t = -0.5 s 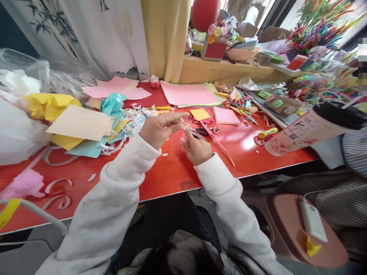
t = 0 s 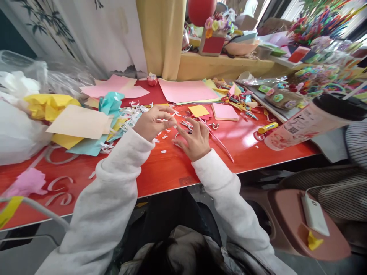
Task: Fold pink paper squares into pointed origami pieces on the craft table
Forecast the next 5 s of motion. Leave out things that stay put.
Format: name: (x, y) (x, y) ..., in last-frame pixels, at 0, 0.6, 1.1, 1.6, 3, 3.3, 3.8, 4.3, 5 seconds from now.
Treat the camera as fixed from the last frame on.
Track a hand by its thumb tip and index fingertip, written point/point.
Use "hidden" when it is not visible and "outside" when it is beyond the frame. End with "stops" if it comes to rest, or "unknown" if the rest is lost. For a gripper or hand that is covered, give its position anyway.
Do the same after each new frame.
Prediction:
pointed pink origami piece: (217, 140) (217, 140) (217, 140) (210, 98) (189, 98) (187, 103) (188, 98) (187, 98) (181, 99)
small red paper square: hidden hidden hidden (193, 100) (174, 130) stops
left hand: (177, 123)/(175, 124) (196, 134)/(195, 132) (161, 106)/(155, 93) (191, 136)/(202, 136) (169, 112)/(160, 110) (169, 111)/(166, 103) (172, 117)/(173, 115) (171, 118)/(172, 115) (169, 117)/(171, 118)
right hand: (176, 139)/(178, 126) (188, 131)/(188, 141) (229, 140)/(229, 141) (199, 122)/(200, 125) (172, 118)/(170, 115) (173, 114)/(170, 115) (176, 115)/(173, 120) (175, 116)/(173, 113) (171, 126)/(171, 124)

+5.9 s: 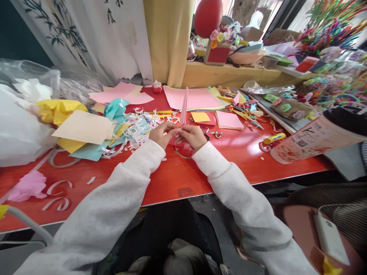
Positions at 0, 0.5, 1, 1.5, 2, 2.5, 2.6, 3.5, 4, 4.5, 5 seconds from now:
pointed pink origami piece: (184, 109) (185, 105) (184, 109) (185, 114) (175, 117) (158, 113) (156, 112) (189, 108) (193, 106) (195, 101) (194, 98)
left hand: (179, 130)/(178, 127) (175, 127)/(177, 125) (175, 129)/(176, 127) (178, 131)/(180, 132) (177, 125)/(173, 124) (166, 118)/(161, 125) (165, 117)/(159, 123) (179, 127)/(175, 126) (180, 128)/(177, 128) (179, 128)/(179, 130) (178, 128)/(177, 132)
right hand: (176, 131)/(177, 135) (180, 122)/(177, 127) (175, 132)/(173, 131) (174, 136)/(175, 134) (174, 143)/(172, 142) (170, 143)/(169, 138) (170, 142)/(170, 139) (179, 131)/(178, 128) (181, 125)/(191, 124) (181, 125)/(190, 124) (184, 125)/(190, 123)

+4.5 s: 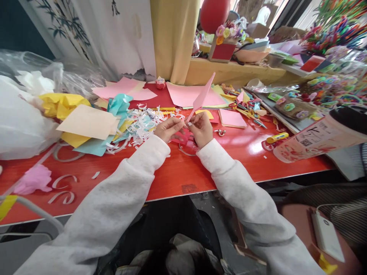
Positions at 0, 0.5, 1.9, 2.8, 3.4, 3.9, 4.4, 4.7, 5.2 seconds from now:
pointed pink origami piece: (201, 98) (201, 95) (188, 92) (184, 97) (183, 102) (189, 98) (186, 98) (172, 105) (179, 113)
left hand: (184, 124)/(184, 126) (183, 124)/(181, 129) (180, 122)/(183, 117) (181, 122)/(183, 123) (181, 128)/(182, 123) (185, 129)/(183, 122) (186, 127)/(182, 126) (186, 128)/(184, 126) (181, 122)/(178, 124)
right hand: (186, 122)/(195, 121) (188, 122)/(195, 120) (184, 121)/(183, 112) (181, 125)/(178, 119) (181, 128)/(179, 122) (184, 124)/(183, 119) (184, 124)/(181, 121) (180, 129)/(179, 128) (183, 128)/(184, 125)

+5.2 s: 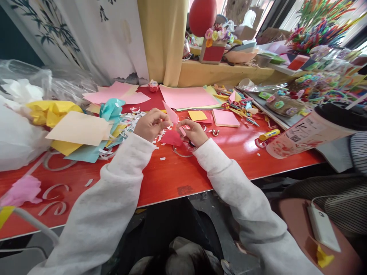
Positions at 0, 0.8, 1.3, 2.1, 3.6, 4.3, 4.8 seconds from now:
pointed pink origami piece: (171, 115) (175, 120) (173, 122) (170, 128) stops
left hand: (174, 125)/(171, 127) (177, 127)/(170, 117) (173, 120)/(169, 123) (173, 122)/(168, 126) (172, 125)/(169, 126) (171, 121)/(168, 121) (171, 130)/(171, 128)
right hand: (176, 130)/(178, 127) (178, 122)/(175, 133) (178, 124)/(177, 130) (173, 134)/(170, 130) (173, 131)/(172, 131) (175, 132)/(170, 132) (176, 132)/(170, 130)

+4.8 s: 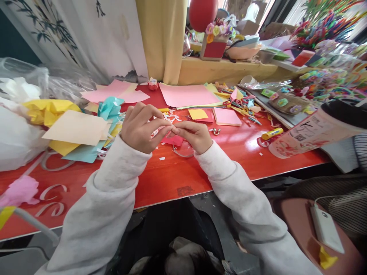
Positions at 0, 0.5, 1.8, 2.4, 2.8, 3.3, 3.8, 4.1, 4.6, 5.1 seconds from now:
pointed pink origami piece: (171, 127) (170, 129) (164, 111) (154, 103) (154, 94) (170, 89) (176, 92) (165, 94) (152, 96) (161, 87)
left hand: (170, 130)/(170, 127) (171, 129)/(169, 130) (169, 116)/(176, 127) (168, 119)/(165, 119) (167, 117)/(164, 115) (172, 126)/(172, 114) (175, 130)/(173, 117) (172, 128)/(169, 119) (172, 122)/(172, 118) (173, 124)/(172, 127)
right hand: (175, 132)/(169, 130) (174, 134)/(167, 132) (193, 126)/(185, 121) (178, 130)/(177, 119) (174, 135)/(171, 131) (176, 130)/(172, 128) (174, 129)/(172, 127) (173, 128)/(177, 117) (177, 126)/(176, 121) (175, 128)/(180, 123)

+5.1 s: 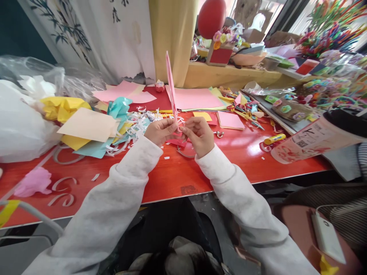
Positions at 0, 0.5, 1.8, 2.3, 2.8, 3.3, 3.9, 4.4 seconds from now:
pointed pink origami piece: (172, 90) (174, 90) outside (204, 30) (196, 43) (206, 70) (183, 99) (176, 111)
left hand: (181, 124)/(180, 128) (178, 125)/(173, 125) (127, 107)/(135, 111) (134, 113)/(141, 116) unknown
right hand: (183, 129)/(187, 124) (179, 133)/(179, 129) (229, 37)/outside (228, 24)/outside (222, 57)/(233, 15) (216, 86)/(224, 51) (192, 106)/(194, 82) (197, 99)/(190, 92)

